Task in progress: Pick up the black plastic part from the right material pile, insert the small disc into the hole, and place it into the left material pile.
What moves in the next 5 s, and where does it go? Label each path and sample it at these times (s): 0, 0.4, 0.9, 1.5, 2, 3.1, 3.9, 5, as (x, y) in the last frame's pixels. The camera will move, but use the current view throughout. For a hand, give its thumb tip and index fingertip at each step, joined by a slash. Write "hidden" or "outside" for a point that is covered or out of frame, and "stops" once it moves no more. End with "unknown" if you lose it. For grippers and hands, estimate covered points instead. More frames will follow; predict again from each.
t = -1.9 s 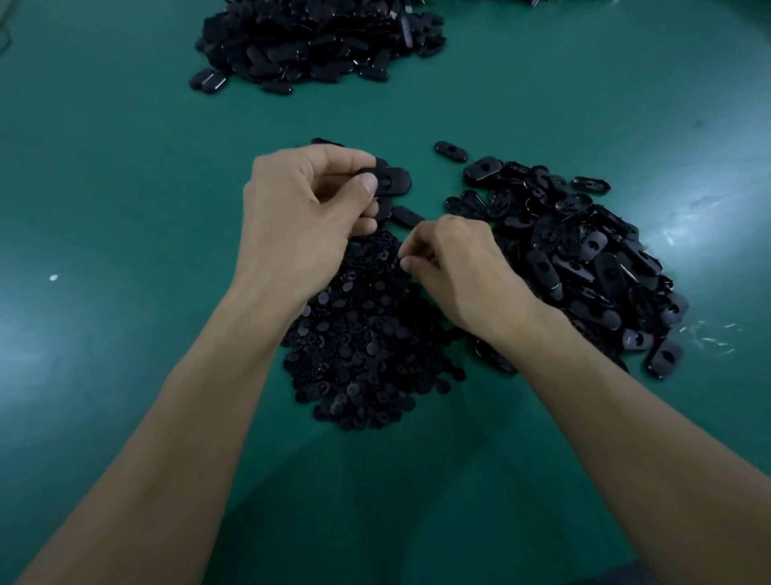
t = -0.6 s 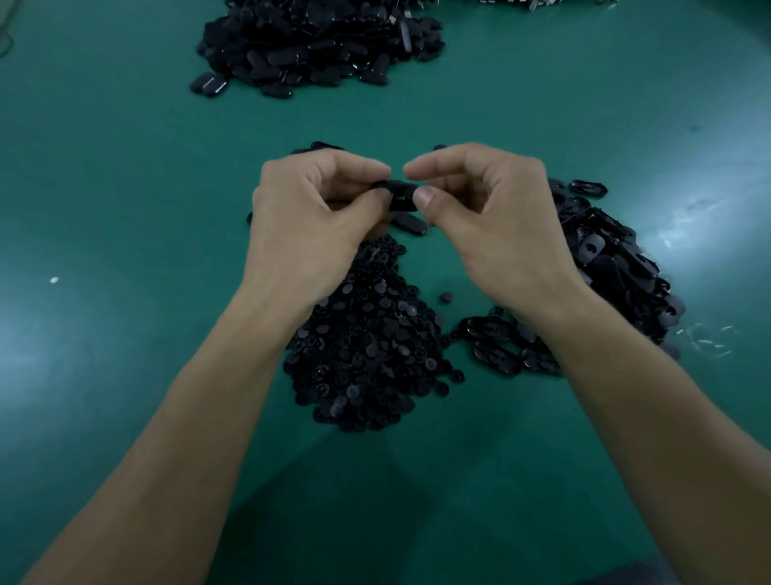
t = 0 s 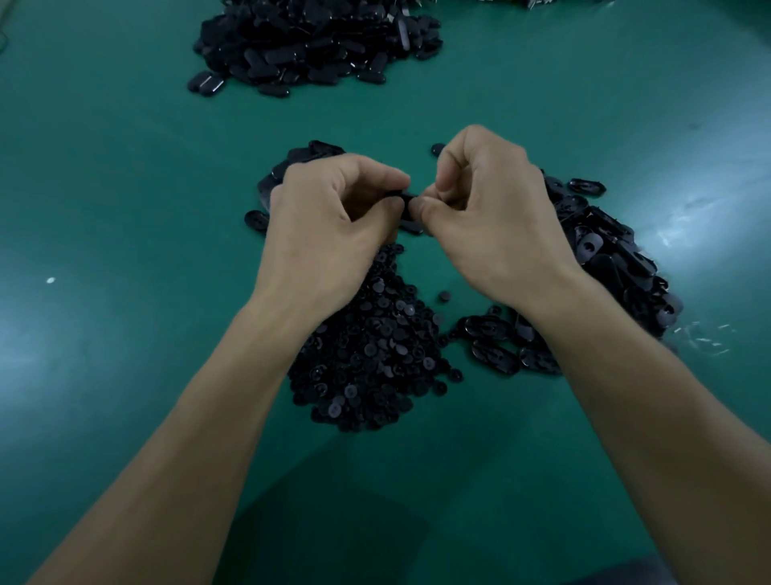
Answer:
black oval plastic part: (401, 204) (403, 196) (388, 193) (395, 196) (392, 200) (307, 191) hidden hidden
black oval plastic part: hidden hidden hidden hidden hidden (458, 213) (406, 215) (368, 192)
left hand: (394, 200)/(408, 181) (394, 198)/(409, 176) (399, 199)/(403, 173) (403, 204)/(398, 174) (400, 214)/(396, 183) (306, 202)/(284, 157) (394, 203)/(399, 199) (373, 181)/(386, 166)
right hand: (413, 198)/(440, 186) (416, 196)/(448, 176) (420, 197)/(428, 199) (409, 201)/(407, 194) (404, 215)/(408, 206) (456, 217)/(458, 203) (415, 210)/(404, 197) (401, 250)/(403, 256)

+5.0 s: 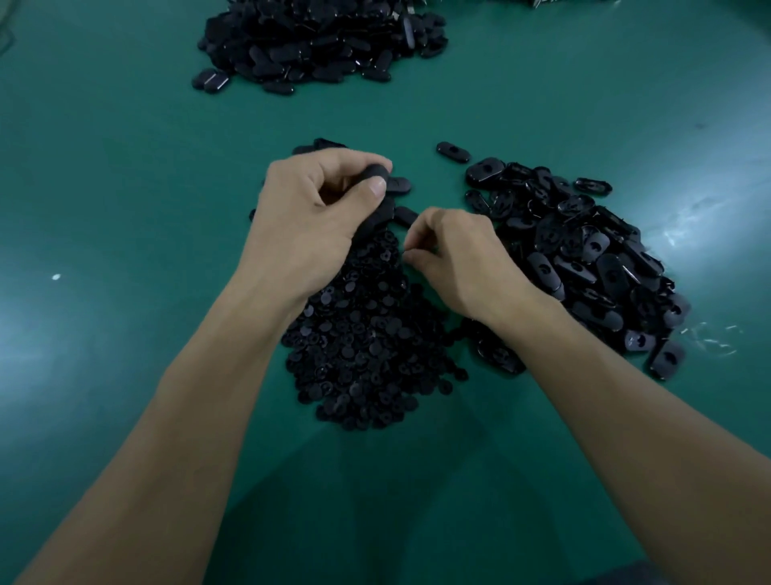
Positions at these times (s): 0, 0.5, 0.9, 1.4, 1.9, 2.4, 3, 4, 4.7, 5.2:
black oval plastic part: (375, 191) (389, 192) (385, 184) (392, 182) (404, 185) (404, 184) (397, 194) (406, 193) stops
small black disc: (404, 253) (427, 201) (444, 186) (434, 191) (434, 182) hidden hidden hidden hidden hidden
left hand: (379, 179)/(393, 164) (378, 179)/(370, 168) (367, 177)/(371, 164) (369, 178)/(375, 161) (383, 186)/(389, 169) (391, 188)/(395, 170) (410, 215)/(406, 179) (403, 196)/(410, 177) (407, 202)/(403, 174) (397, 180)/(390, 170)
right hand: (406, 249)/(408, 255) (431, 203)/(424, 197) (430, 196)/(435, 171) (436, 198)/(441, 187) (437, 189)/(440, 180) (417, 181)/(448, 175) (409, 204)/(447, 182) (408, 216)/(436, 194) (417, 193)/(413, 189) (413, 193)/(407, 179)

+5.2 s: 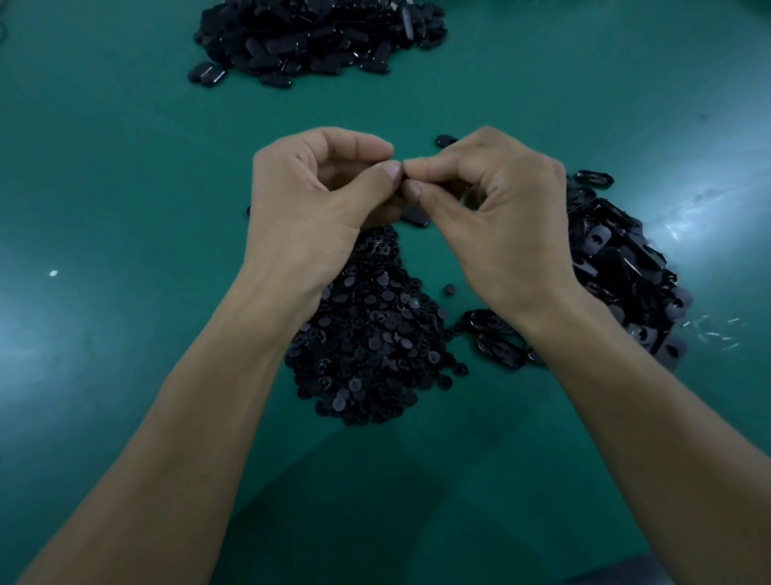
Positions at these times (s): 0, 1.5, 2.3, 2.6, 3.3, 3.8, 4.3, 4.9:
black oval plastic part: (402, 181) (391, 205) (309, 192) (319, 186) hidden hidden hidden hidden
black oval plastic part: hidden hidden hidden hidden (414, 209) (392, 188) (389, 183) (395, 186)
black oval plastic part: (490, 321) (490, 321) (499, 301) (490, 292) stops
small black disc: hidden hidden hidden hidden hidden hidden (406, 280) (431, 199)
left hand: (395, 172)/(388, 162) (386, 205)/(383, 184) (312, 205)/(300, 158) (320, 198)/(324, 162) (397, 197)/(400, 201) (371, 179)/(378, 179) (371, 181)/(375, 168) (379, 192)/(378, 176)
right hand: (412, 186)/(405, 172) (411, 219)/(402, 198) (455, 284)/(474, 280) (455, 259)/(468, 248) (428, 217)/(434, 195) (408, 265)/(408, 252) (398, 287)/(416, 281) (438, 201)/(428, 194)

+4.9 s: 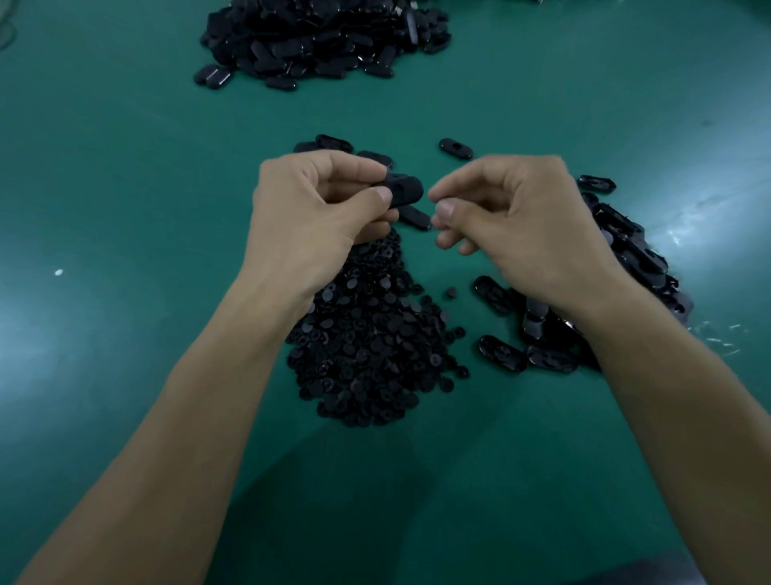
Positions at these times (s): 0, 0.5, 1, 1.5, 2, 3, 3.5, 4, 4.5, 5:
black oval plastic part: (399, 189) (407, 193) (411, 192) (412, 194) (407, 196) (404, 206) (397, 209) (341, 192) (308, 192) hidden
black oval plastic part: (494, 294) (494, 294) (494, 294) (494, 294) (494, 294) (494, 294) (494, 294) (494, 294) (464, 254) (434, 215)
small black disc: (435, 203) (419, 188) hidden hidden hidden hidden hidden hidden hidden hidden
left hand: (383, 195)/(382, 180) (398, 198)/(399, 184) (403, 205)/(409, 184) (415, 204)/(423, 181) (409, 196)/(414, 181) (406, 212)/(404, 192) (397, 213)/(400, 195) (331, 188)/(340, 168) (317, 196)/(318, 153) (409, 208)/(411, 210)
right hand: (441, 204)/(432, 198) (416, 191)/(413, 182) (422, 189)/(421, 182) (423, 205)/(439, 190) (421, 198)/(419, 189) (420, 209)/(422, 213) (415, 215)/(409, 212) (441, 233)/(431, 226) (479, 281)/(478, 268) (442, 222)/(448, 193)

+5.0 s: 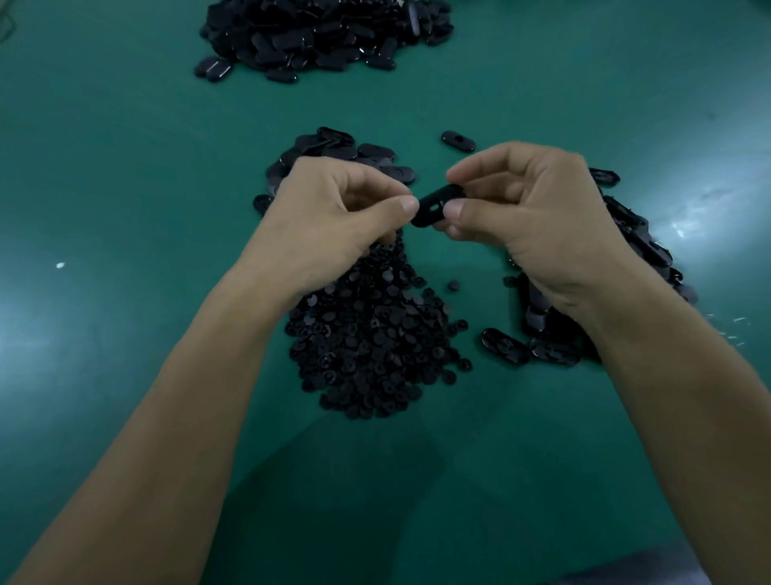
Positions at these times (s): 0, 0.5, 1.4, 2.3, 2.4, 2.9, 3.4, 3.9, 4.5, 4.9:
black oval plastic part: (437, 205) (421, 194) (408, 185) (398, 190) (398, 191) (393, 183) (409, 185) (415, 184) stops
small black disc: hidden hidden hidden hidden hidden (433, 193) (437, 180) (429, 175) hidden hidden
left hand: (412, 199)/(414, 201) (404, 196)/(410, 181) (410, 175)/(409, 173) (393, 166)/(391, 167) (390, 170)/(386, 169) (382, 179)/(387, 168) (391, 181)/(398, 171) (401, 185)/(409, 172) (401, 181)/(412, 168) (403, 179)/(410, 169)
right hand: (445, 214)/(451, 184) (438, 194)/(445, 180) (425, 185)/(411, 167) (427, 252)/(430, 256) (433, 236)/(425, 227) (437, 193)/(423, 190) (432, 190)/(439, 170) (428, 174)/(418, 163) (438, 174)/(468, 151) (435, 173)/(469, 148)

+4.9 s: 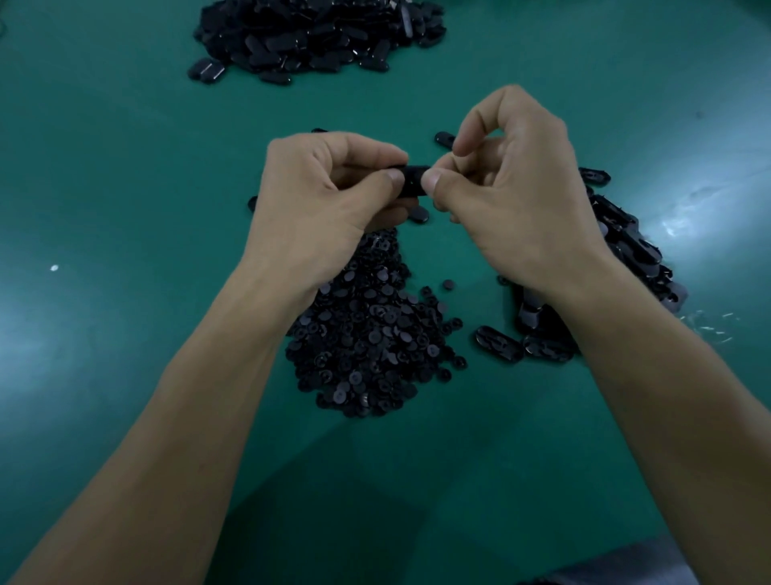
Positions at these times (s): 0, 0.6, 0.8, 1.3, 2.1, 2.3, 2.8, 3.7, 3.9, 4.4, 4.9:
black oval plastic part: (411, 181) (406, 167) (407, 169) (411, 184) (396, 177) (400, 178) (405, 183) (359, 183) (328, 195) (300, 179) hidden
black oval plastic part: (498, 344) (498, 344) (498, 344) (498, 344) (498, 344) (498, 344) (498, 344) (498, 344) (498, 344) (467, 274) (421, 216)
left hand: (397, 179)/(403, 169) (383, 168)/(390, 157) (388, 166)/(393, 156) (398, 182)/(411, 173) (398, 178)/(400, 157) (405, 184)/(400, 158) (407, 192)/(400, 163) (355, 184)/(354, 170) (324, 188)/(320, 177) (322, 180)/(307, 143) (414, 207)/(412, 210)
right hand: (428, 173)/(461, 149) (435, 157)/(472, 134) (427, 159)/(455, 135) (420, 176)/(440, 155) (418, 162)/(413, 144) (418, 174)/(410, 168) (416, 187)/(419, 185) (422, 272)/(432, 248) (459, 357)/(473, 312) (436, 271)/(451, 263) (420, 243)/(430, 206)

